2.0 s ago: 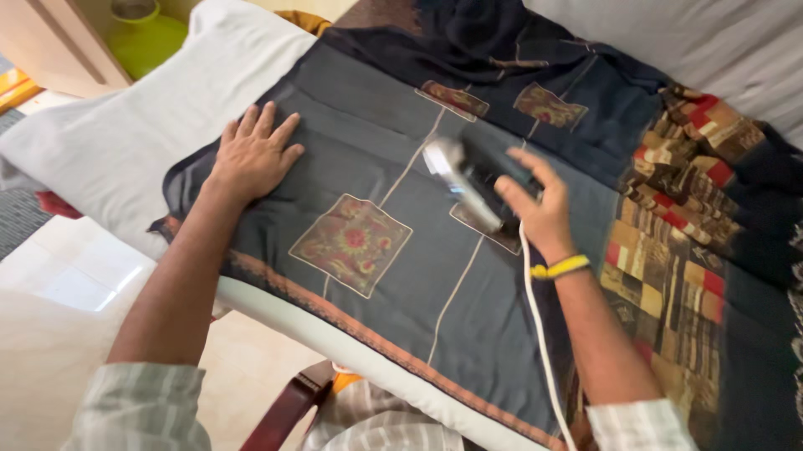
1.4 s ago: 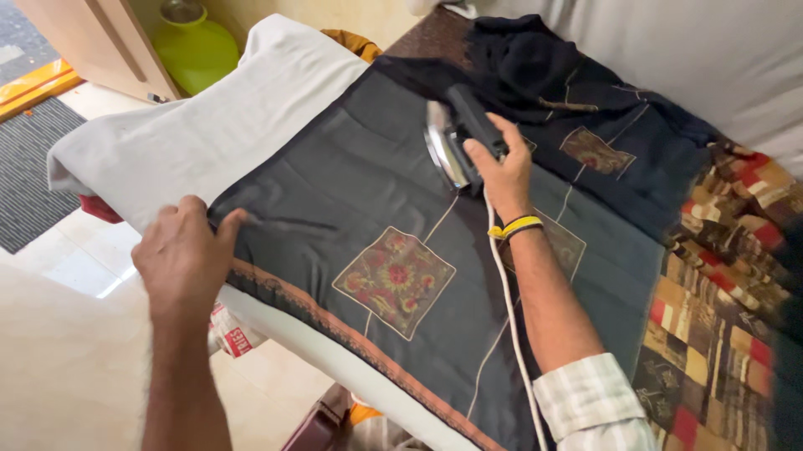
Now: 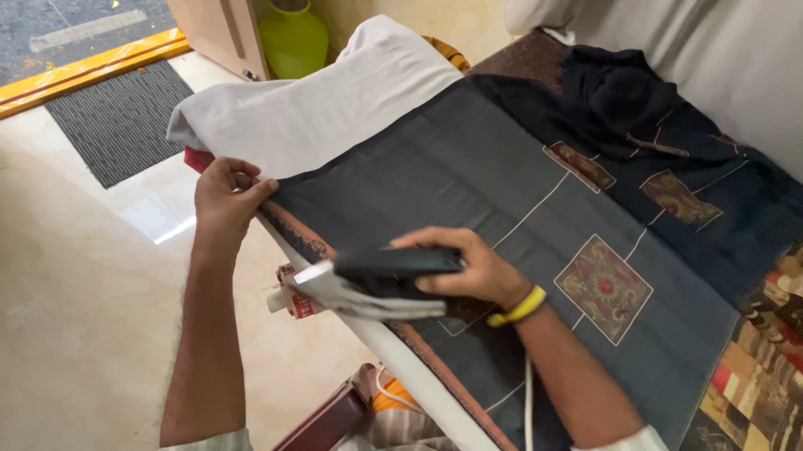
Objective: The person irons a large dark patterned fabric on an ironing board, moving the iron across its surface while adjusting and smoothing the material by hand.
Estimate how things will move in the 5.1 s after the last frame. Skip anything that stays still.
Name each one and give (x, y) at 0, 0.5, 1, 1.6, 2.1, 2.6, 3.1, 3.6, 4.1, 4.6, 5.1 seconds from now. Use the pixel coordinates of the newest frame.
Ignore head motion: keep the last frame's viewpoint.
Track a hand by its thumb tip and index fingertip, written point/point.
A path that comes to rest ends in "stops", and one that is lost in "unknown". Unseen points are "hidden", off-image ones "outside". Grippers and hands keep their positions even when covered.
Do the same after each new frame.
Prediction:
black and chrome electric iron: (381, 283) (448, 338) (550, 397) (651, 357) (623, 330) (640, 329) outside (616, 381) (613, 226) (569, 184) (511, 159)
large dark patterned fabric: (590, 276) (608, 284) (614, 286) (624, 280) (640, 276) (643, 319) (643, 312) stops
left hand: (274, 183)/(255, 175) (260, 169)/(249, 161) (488, 301)/(488, 281) outside/(535, 446) outside outside (505, 325)/(503, 302) (446, 278)/(427, 229) (466, 338)/(464, 280) (471, 361)/(463, 318) (465, 328)/(461, 279)
right hand: (423, 289)/(398, 248) (491, 352)/(468, 305) (595, 425)/(588, 377) (679, 381)/(697, 347) (653, 352)/(665, 315) (678, 356)/(694, 321) outside (652, 407)/(660, 368) (631, 238)/(649, 214) (572, 194)/(600, 177) (521, 167)/(542, 140)

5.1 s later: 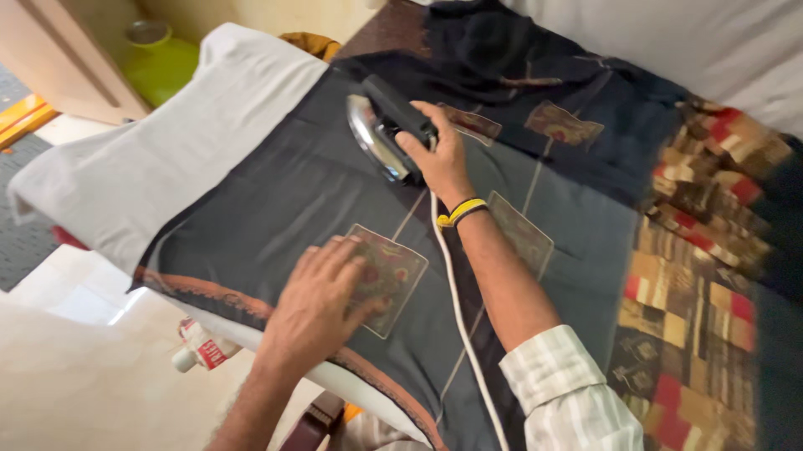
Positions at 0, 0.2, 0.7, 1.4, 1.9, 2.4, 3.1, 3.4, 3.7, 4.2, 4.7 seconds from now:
black and chrome electric iron: (388, 133) (400, 222) (550, 237) (463, 325) (480, 327) (604, 384) (549, 305) (617, 362) (712, 430) (695, 439) outside
large dark patterned fabric: (527, 238) (527, 238) (527, 238) (527, 238) (527, 238) (527, 238) (527, 238) (587, 285) (574, 297) (564, 291) (572, 292)
left hand: (377, 306)/(362, 261) (343, 267)/(323, 229) (437, 337)/(434, 275) (295, 243)/(281, 210) (300, 238)/(275, 203) (460, 337)/(472, 294) (562, 321)/(563, 253) (637, 371)/(648, 311) (723, 433)/(749, 373) (692, 439)/(731, 395) outside/(800, 446)
right hand: (399, 138)/(410, 106) (436, 228)/(431, 193) (583, 245)/(593, 214) (503, 336)/(496, 297) (522, 341)/(513, 302) (659, 416)/(666, 373) (585, 449)/(594, 397) outside outside outside outside

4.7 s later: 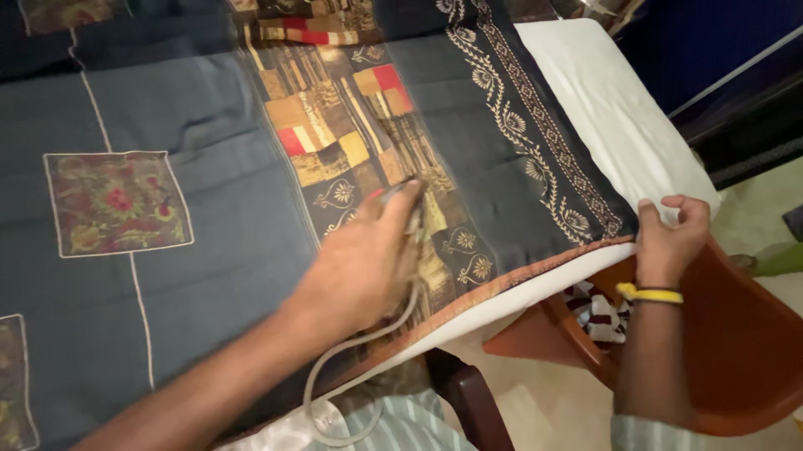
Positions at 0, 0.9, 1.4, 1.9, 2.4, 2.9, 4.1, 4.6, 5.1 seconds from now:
black and chrome electric iron: (399, 238) (433, 238) (568, 202) (568, 129) (479, 130) (354, 207) (160, 111) (336, 83) (196, 238)
large dark patterned fabric: (232, 188) (163, 199) stops
left hand: (413, 237)/(409, 177) (345, 209)/(350, 179) (399, 253)/(397, 240) (328, 213)/(314, 193) (241, 161)/(218, 145) (171, 126)/(143, 114) (25, 141)/outside (28, 138)/outside outside
right hand: (645, 202)/(664, 204) (460, 257)/(473, 216) (586, 213)/(604, 189) (571, 130)/(589, 109) (502, 132)/(511, 102) (391, 209)/(384, 165) (159, 107)/(161, 60) (343, 81)/(349, 55) (238, 226)/(210, 191)

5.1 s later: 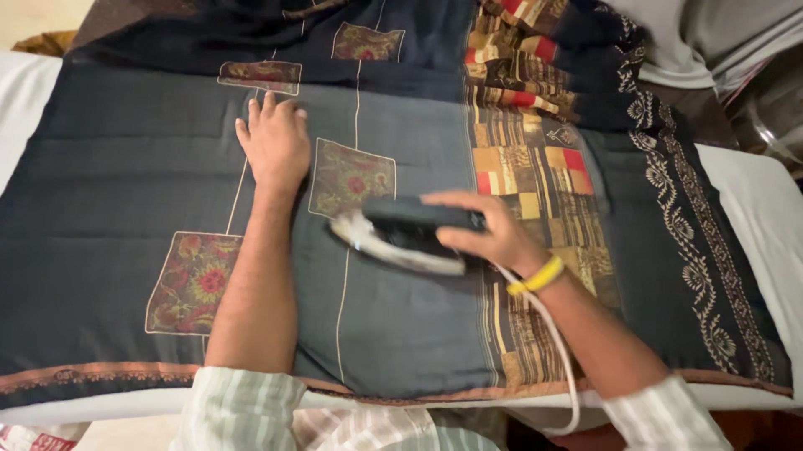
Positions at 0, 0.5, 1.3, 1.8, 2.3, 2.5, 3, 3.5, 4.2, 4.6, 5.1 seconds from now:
black and chrome electric iron: (408, 236) (418, 150) (575, 171) (629, 204) (690, 217) (723, 218) (658, 259) (721, 221) (777, 303) (735, 350) (663, 352)
left hand: (301, 115)/(292, 105) (344, 114)/(330, 87) (505, 184)/(505, 148) (564, 185)/(559, 143) (570, 206)/(570, 158) (574, 208)/(568, 155) (578, 194)/(566, 147) (570, 230)/(593, 205) (600, 255)/(613, 205) (587, 341)/(603, 267) (494, 426)/(523, 360)
right hand: (446, 240)/(431, 205) (438, 152)/(447, 124) (592, 177)/(605, 156) (652, 215)/(667, 199) (709, 228)/(725, 217) (738, 219)/(749, 214) (704, 278)/(718, 259) (740, 221)/(755, 216) (791, 314)/outside (775, 368)/(793, 352) (712, 373)/(724, 345)

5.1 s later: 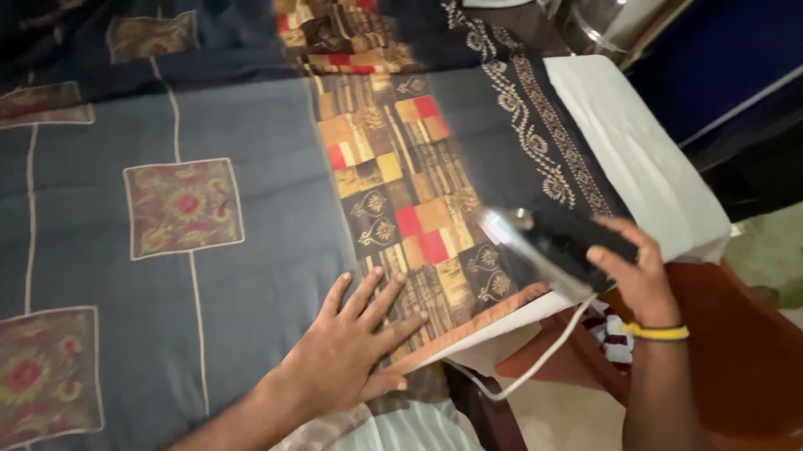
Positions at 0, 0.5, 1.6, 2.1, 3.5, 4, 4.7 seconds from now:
black and chrome electric iron: (552, 251) (435, 322) (193, 214) (49, 161) outside (67, 172) (231, 222)
left hand: (411, 385)/(421, 311) (263, 333)/(241, 263) outside outside outside outside outside
right hand: (591, 253)/(595, 225) (482, 331)/(461, 293) (225, 201)/(207, 170) (72, 146)/(58, 113) outside (81, 160)/(65, 122) (256, 221)/(241, 186)

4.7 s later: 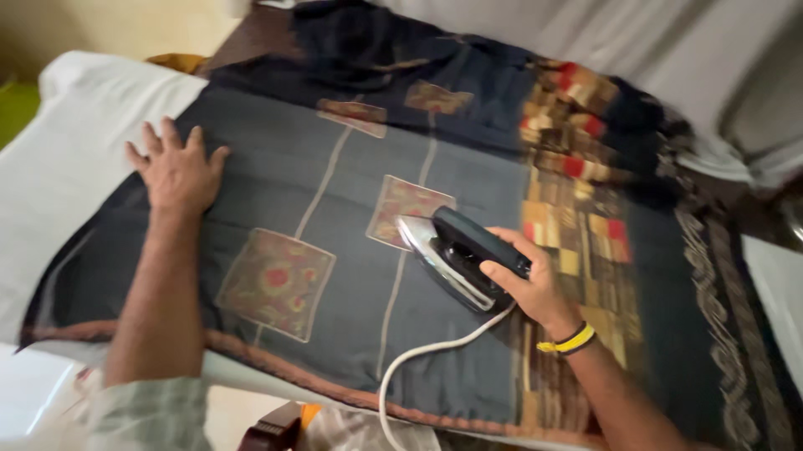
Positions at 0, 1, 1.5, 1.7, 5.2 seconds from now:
black and chrome electric iron: (460, 261) outside outside outside outside
large dark patterned fabric: (427, 207) (427, 207) (427, 207) (427, 207) (457, 261)
left hand: (225, 154)/(196, 130) (552, 397)/(587, 355) (566, 405)/(603, 366) (564, 406)/(601, 365) unknown
right hand: (482, 271)/(482, 239) outside outside outside outside

